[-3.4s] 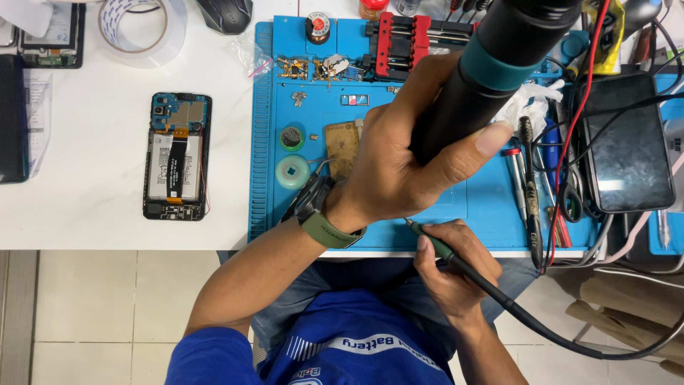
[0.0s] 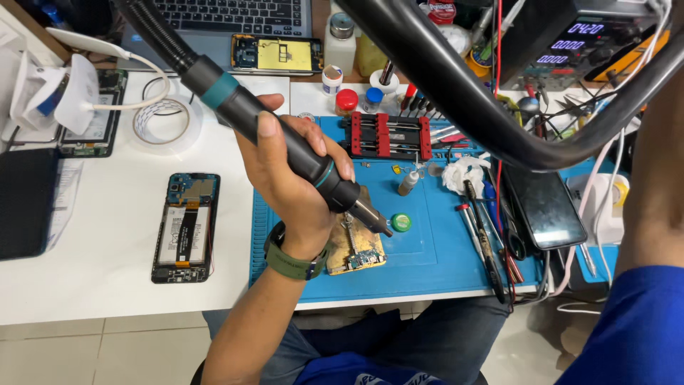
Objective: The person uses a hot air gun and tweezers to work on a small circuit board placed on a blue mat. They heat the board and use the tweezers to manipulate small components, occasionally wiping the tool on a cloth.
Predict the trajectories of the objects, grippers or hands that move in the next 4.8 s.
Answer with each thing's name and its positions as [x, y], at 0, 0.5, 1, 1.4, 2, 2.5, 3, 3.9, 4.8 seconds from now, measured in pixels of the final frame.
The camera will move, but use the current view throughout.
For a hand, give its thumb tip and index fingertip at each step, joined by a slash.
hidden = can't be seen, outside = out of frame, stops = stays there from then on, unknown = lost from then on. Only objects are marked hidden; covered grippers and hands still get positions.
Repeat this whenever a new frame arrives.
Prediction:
black and teal hot air gun: [280, 139] [302, 145] [327, 158] [339, 158] [371, 205] [391, 207] [372, 196] [389, 181] [364, 161]
left hand: [271, 125]/[287, 107] [306, 131]/[313, 112] [332, 146]/[340, 125] [340, 146]/[349, 121] [359, 152]/[366, 150] [381, 157]/[385, 149] [355, 148]/[362, 143] [421, 181]/[409, 146] [388, 155]/[388, 127]

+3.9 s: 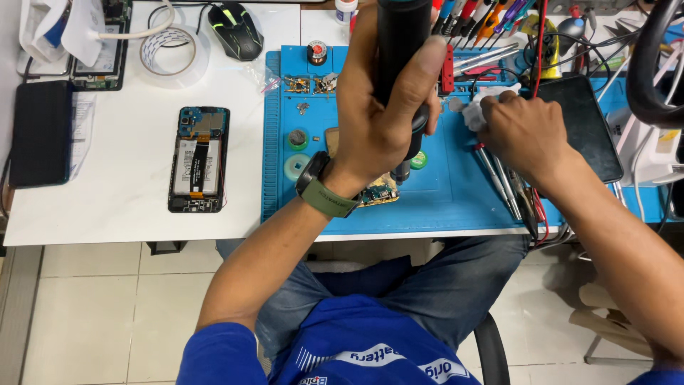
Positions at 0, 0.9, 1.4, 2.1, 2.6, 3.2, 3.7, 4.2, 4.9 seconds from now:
black and teal hot air gun: [404, 64] [377, 48] [380, 50] [408, 55] [433, 65] [440, 72] stops
left hand: [440, 57]/[429, 20] [404, 35]/[405, 4] [407, 39]/[406, 14] [435, 73]/[428, 56] [452, 90]/[439, 66] [457, 100]/[445, 66] stops
right hand: [490, 124]/[498, 115] [467, 125]/[507, 141] [462, 184]/[471, 152] [406, 242]/[396, 248] [407, 241]/[398, 257] [407, 246]/[398, 261] [406, 244]/[399, 259] [412, 248]/[413, 272] [407, 246]/[407, 270]

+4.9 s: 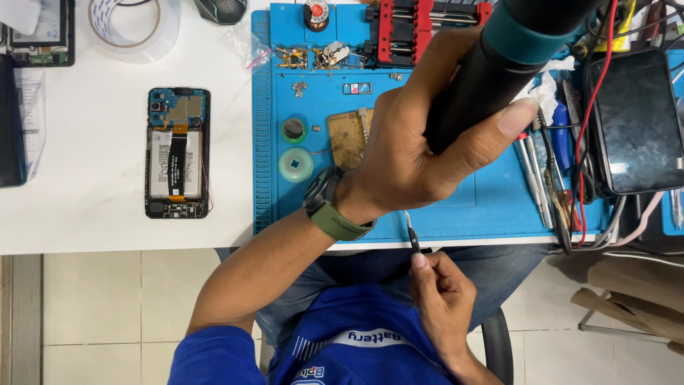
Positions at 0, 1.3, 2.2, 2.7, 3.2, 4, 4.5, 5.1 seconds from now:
black and teal hot air gun: [495, 70] [374, 82] [362, 77] [360, 77] [362, 78] [371, 80] [397, 80] [476, 59]
curved black-handled tweezers: [414, 240] [480, 156] [480, 156] [480, 156] [480, 156] [480, 156] [480, 156] [443, 247]
small flux dropper bottle: hidden [458, 192] [422, 196] [421, 195] [427, 194] [487, 111] [458, 98] hidden
left hand: [519, 117]/[504, 58] outside/[385, 23] outside/[370, 14] outside/[366, 17] outside/[368, 24] outside/[378, 26] [420, 16]/outside [507, 102]/[488, 56]
right hand: [420, 258]/[419, 283] [459, 200]/[461, 172] [438, 204]/[426, 178] [441, 201]/[430, 176] [444, 200]/[434, 176] [471, 116]/[482, 99] [483, 154]/[501, 129] [460, 256]/[442, 242]

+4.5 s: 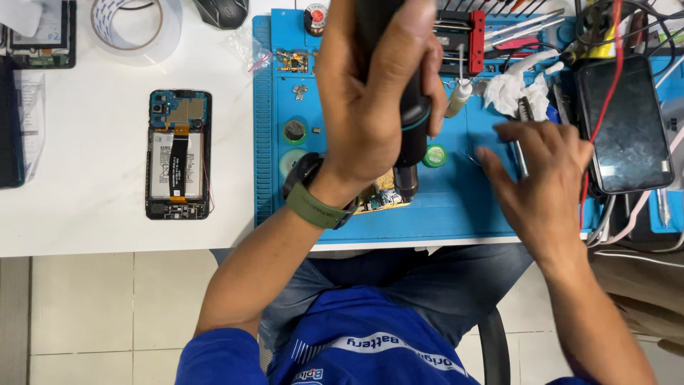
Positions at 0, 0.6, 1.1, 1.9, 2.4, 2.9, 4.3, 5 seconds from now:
black and teal hot air gun: [401, 80] [474, 62] [473, 71] [470, 74] [470, 77] [476, 78] [482, 81] [489, 81]
curved black-handled tweezers: [473, 160] [441, 245] [411, 239] [408, 235] stops
left hand: [424, 21]/[423, 4] [504, 101]/[485, 59] [505, 107]/[488, 61] [503, 106]/[485, 58] [504, 107]/[487, 59] [505, 106]/[488, 62] [507, 113]/[490, 54] [513, 118]/[502, 62]
right hand: [478, 155]/[495, 131] [458, 255]/[439, 241] [418, 251]/[411, 258] [415, 243]/[407, 261] stops

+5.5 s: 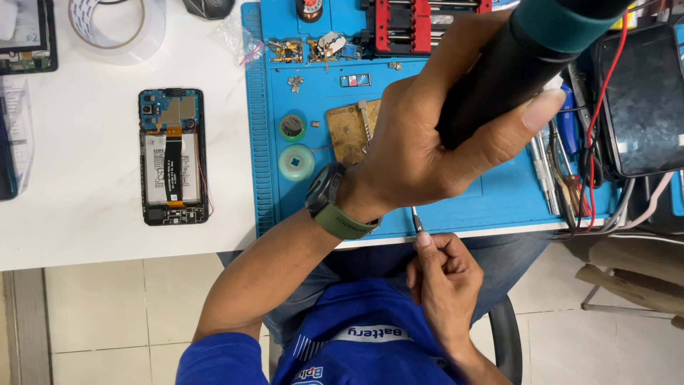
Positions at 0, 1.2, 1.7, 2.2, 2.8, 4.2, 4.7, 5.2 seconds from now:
black and teal hot air gun: [515, 66] [462, 53] [489, 57] [525, 69] [511, 64] [514, 69] [526, 81] [520, 79]
curved black-handled tweezers: [418, 226] [416, 225] [416, 225] [415, 225] [416, 224] [417, 226] [414, 233] [417, 251]
left hand: [543, 113]/[530, 42] [515, 76]/[491, 3] [525, 94]/[508, 3] [540, 120]/[535, 45] [537, 112]/[525, 37] [536, 116]/[524, 46] [545, 129]/[534, 42] [544, 124]/[528, 46]
right hand: [427, 234]/[418, 254] [422, 234]/[416, 253] [422, 234]/[416, 254] [421, 235]/[416, 254] [422, 234]/[417, 254] [426, 236]/[419, 256] [419, 246]/[408, 253] [416, 272]/[404, 268]

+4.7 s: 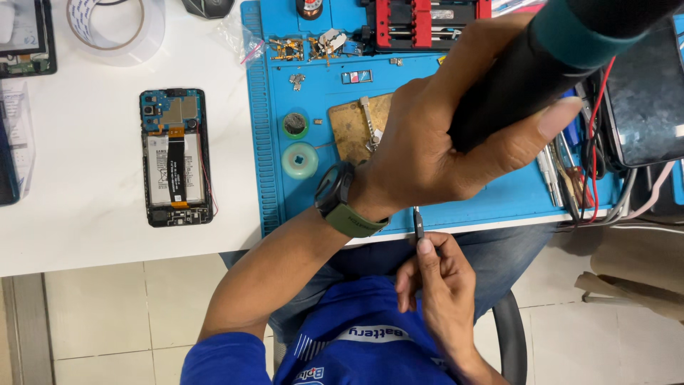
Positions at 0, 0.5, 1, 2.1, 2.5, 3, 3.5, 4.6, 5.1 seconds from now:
black and teal hot air gun: [534, 73] [528, 71] [528, 67] [525, 70] [522, 67] [525, 67] [520, 64] [518, 58] [513, 56]
curved black-handled tweezers: [419, 229] [423, 246] [425, 246] [409, 242] [412, 242] [417, 242] [428, 242] [446, 222] [446, 221]
left hand: [555, 119]/[542, 34] [554, 115]/[536, 38] [554, 117]/[536, 41] [554, 114]/[536, 46] [551, 113]/[532, 44] [552, 113]/[531, 46] [553, 112]/[533, 43] [548, 107]/[528, 42] [546, 104]/[528, 39]
right hand: [425, 241]/[413, 249] [422, 268]/[410, 265] [416, 274]/[409, 267] [405, 258]/[404, 271] [409, 258]/[407, 270] [415, 256]/[410, 267] [424, 266]/[415, 262] [453, 231]/[452, 222] [452, 232]/[452, 221]

